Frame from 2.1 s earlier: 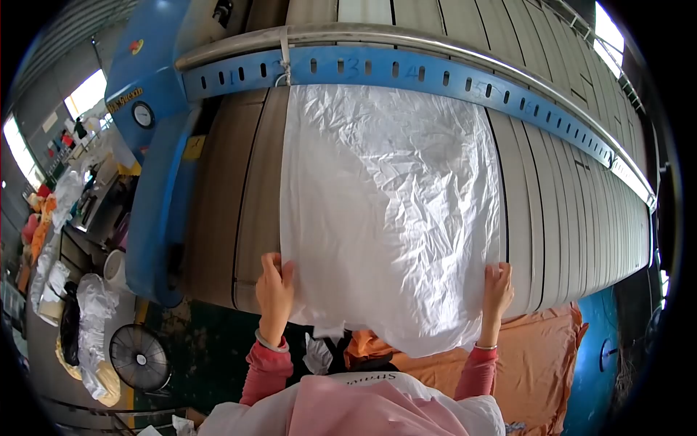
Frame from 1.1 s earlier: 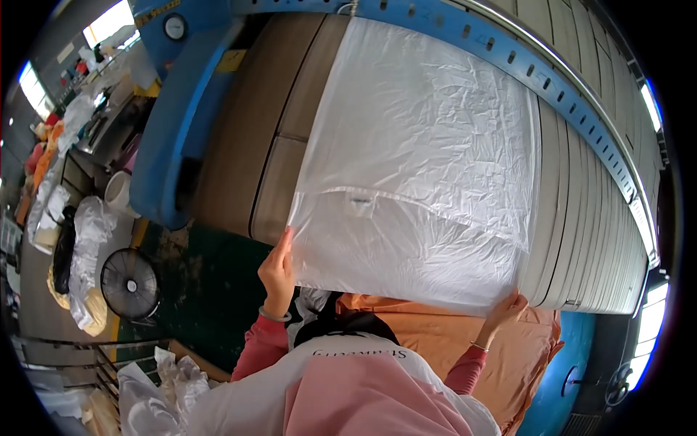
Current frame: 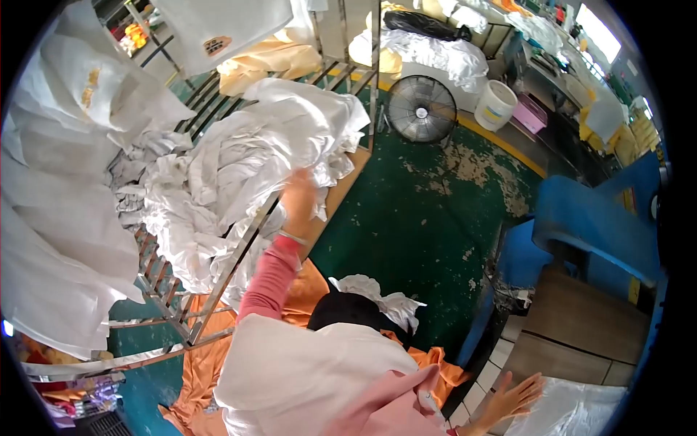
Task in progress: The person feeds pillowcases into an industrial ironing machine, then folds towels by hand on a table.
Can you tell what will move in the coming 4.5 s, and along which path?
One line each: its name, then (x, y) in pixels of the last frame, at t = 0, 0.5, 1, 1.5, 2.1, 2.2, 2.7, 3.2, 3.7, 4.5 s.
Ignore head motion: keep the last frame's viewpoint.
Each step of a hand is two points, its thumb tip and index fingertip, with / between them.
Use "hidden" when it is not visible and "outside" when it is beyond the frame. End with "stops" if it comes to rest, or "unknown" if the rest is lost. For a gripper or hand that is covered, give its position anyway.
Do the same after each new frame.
white pillowcase: (240, 163) (248, 152) (510, 234) (504, 336) outside (438, 409) (410, 384) (409, 391) (404, 415) (393, 374)
left hand: (306, 186)/(305, 174) (243, 135)/(238, 126) (464, 185)/(470, 168) (480, 305)/(489, 289) (409, 303)/(417, 304) (416, 286)/(423, 294) (410, 374)/(417, 383) (410, 345)/(418, 344) (424, 303)/(435, 301) (442, 277)/(453, 274)
right hand: (513, 372)/(541, 371) (537, 381)/(558, 380) (493, 306)/(528, 278) (571, 361)/(581, 351) unknown

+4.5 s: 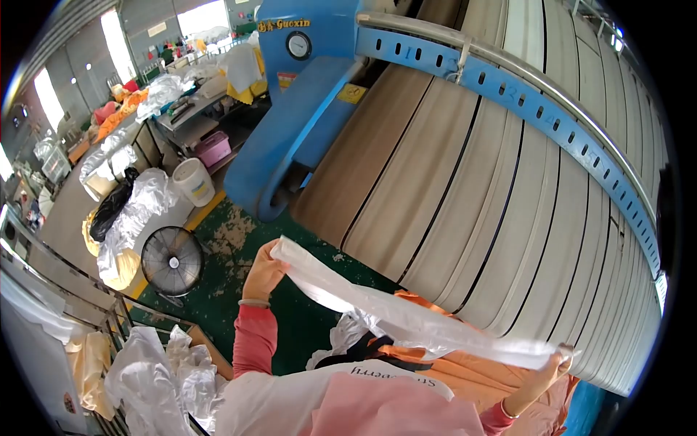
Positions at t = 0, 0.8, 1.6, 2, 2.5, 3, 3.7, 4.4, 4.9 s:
white pillowcase: (408, 316) (476, 228) (478, 220) (495, 206) (484, 216) (485, 217) (494, 215) (487, 214) (472, 152)
left hand: (292, 261)/(292, 249) (436, 99)/(431, 96) (471, 100)/(460, 85) (416, 199)/(411, 167) (394, 213)/(384, 208) (400, 221)/(392, 218) (402, 221)/(401, 210) (368, 244)/(362, 238) (350, 238)/(348, 233)
right hand: (556, 354)/(557, 350) (580, 189)/(586, 188) (569, 166)/(581, 162) (564, 288)/(568, 279) (541, 299)/(544, 304) (547, 291)/(550, 298) (555, 314)/(554, 323) (546, 334)/(550, 336) (389, 231)/(392, 201)

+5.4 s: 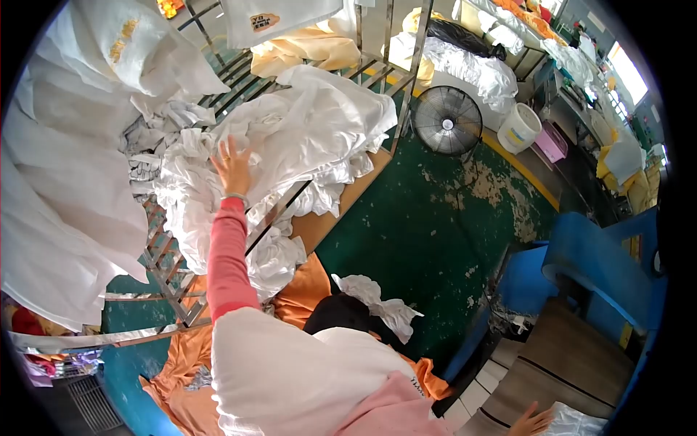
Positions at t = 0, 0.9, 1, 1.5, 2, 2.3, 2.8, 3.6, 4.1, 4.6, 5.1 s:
white pillowcase: (575, 422) outside outside outside outside outside hidden hidden hidden hidden hidden
white pillowcase: (223, 174) (551, 260) (535, 265) (528, 341) (511, 376) (487, 389) (456, 412) outside outside outside outside
left hand: (244, 164)/(245, 146) (613, 203)/(601, 225) (603, 203)/(586, 225) (546, 274)/(537, 284) (531, 373)/(536, 367) (523, 365)/(539, 359) (435, 385)/(449, 387) (506, 363)/(509, 359) (499, 321)/(505, 322) (498, 349)/(497, 347) (557, 435)/(559, 428)
right hand: (535, 404)/(553, 410) (507, 332)/(570, 309) (545, 330)/(563, 318) (598, 374)/(602, 364) (508, 390)/(527, 378) (509, 402)/(505, 399) (482, 426)/(483, 423) outside outside outside outside

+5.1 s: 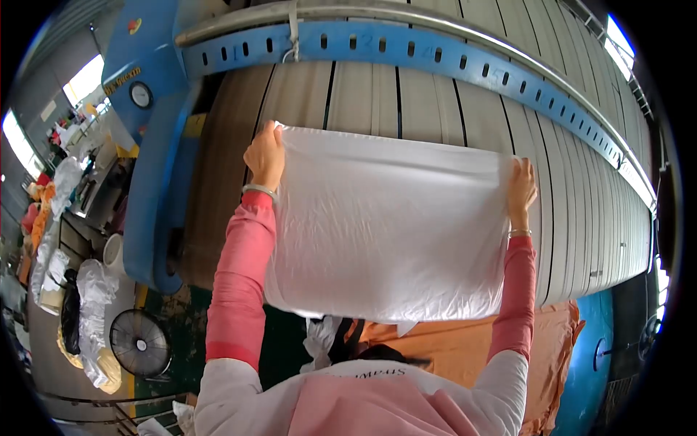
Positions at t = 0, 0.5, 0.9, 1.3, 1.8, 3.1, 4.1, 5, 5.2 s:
white pillowcase: (390, 223) (396, 192) (401, 179) (414, 170) (415, 207) (380, 313) (334, 402) outside outside
left hand: (279, 129)/(273, 133) (289, 76)/(276, 76) (328, 80)/(308, 64) (308, 131)/(298, 116) (360, 282)/(331, 291) (265, 327)/(256, 298) (253, 387)/(247, 378) outside unknown
right hand: (517, 161)/(522, 160) (503, 113)/(511, 111) (478, 107)/(493, 97) (510, 187)/(514, 161) (501, 290)/(509, 293) (500, 320)/(503, 322) (470, 398)/(484, 399) (239, 384)/(220, 364) (239, 370)/(221, 342)

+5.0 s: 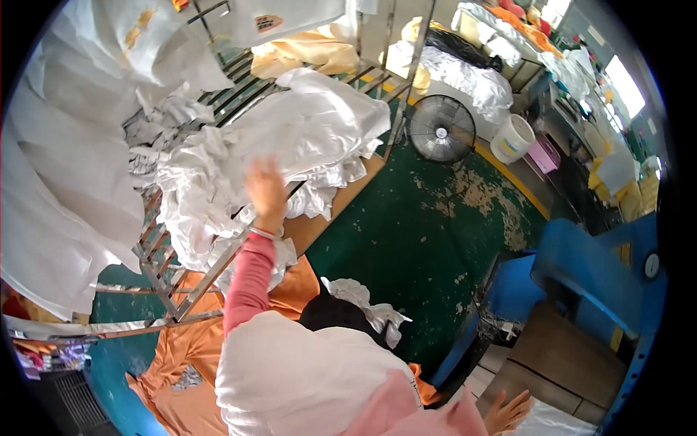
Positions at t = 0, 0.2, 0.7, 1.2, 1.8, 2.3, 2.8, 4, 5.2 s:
white pillowcase: (550, 422) (551, 416) outside outside outside outside outside hidden hidden
white pillowcase: (202, 174) (197, 174) (322, 124) (478, 260) (492, 324) (395, 250) (430, 312) (438, 401) outside
left hand: (275, 177)/(270, 158) (204, 173)/(200, 170) (286, 99)/(285, 87) (520, 152)/(523, 152) (515, 249)/(517, 252) (409, 288)/(442, 289) (411, 292)/(431, 292) (495, 298)/(498, 304) (552, 433)/(556, 425)
right hand: (502, 395)/(527, 393) (509, 395)/(535, 396) (540, 395)/(559, 387) (480, 315)/(481, 310) (459, 334)/(472, 310) (382, 328)/(381, 327) (384, 316)/(388, 310) outside outside

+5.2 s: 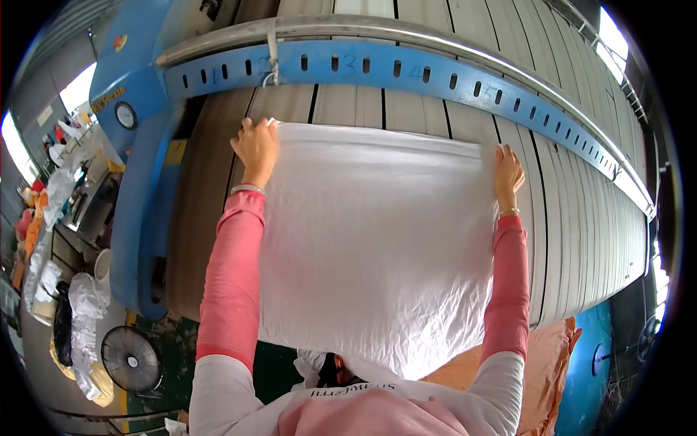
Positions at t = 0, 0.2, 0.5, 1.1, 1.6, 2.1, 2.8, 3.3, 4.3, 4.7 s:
white pillowcase: (379, 240) (383, 234) (391, 213) (384, 207) (370, 275) (348, 395) outside (331, 356) hidden hidden
left hand: (273, 124)/(263, 127) (275, 106)/(261, 104) (314, 114)/(295, 96) (273, 191)/(264, 171) (258, 340)/(246, 341) (271, 377)/(257, 376) (243, 393)/(235, 379) (228, 424)/(211, 414) unknown
right hand: (497, 148)/(504, 150) (492, 133)/(502, 132) (473, 137)/(486, 121) (501, 227)/(507, 203) (483, 344)/(487, 349) (472, 369)/(475, 375) (469, 395)/(474, 397) (420, 371)/(421, 369) (274, 402)/(272, 397) outside

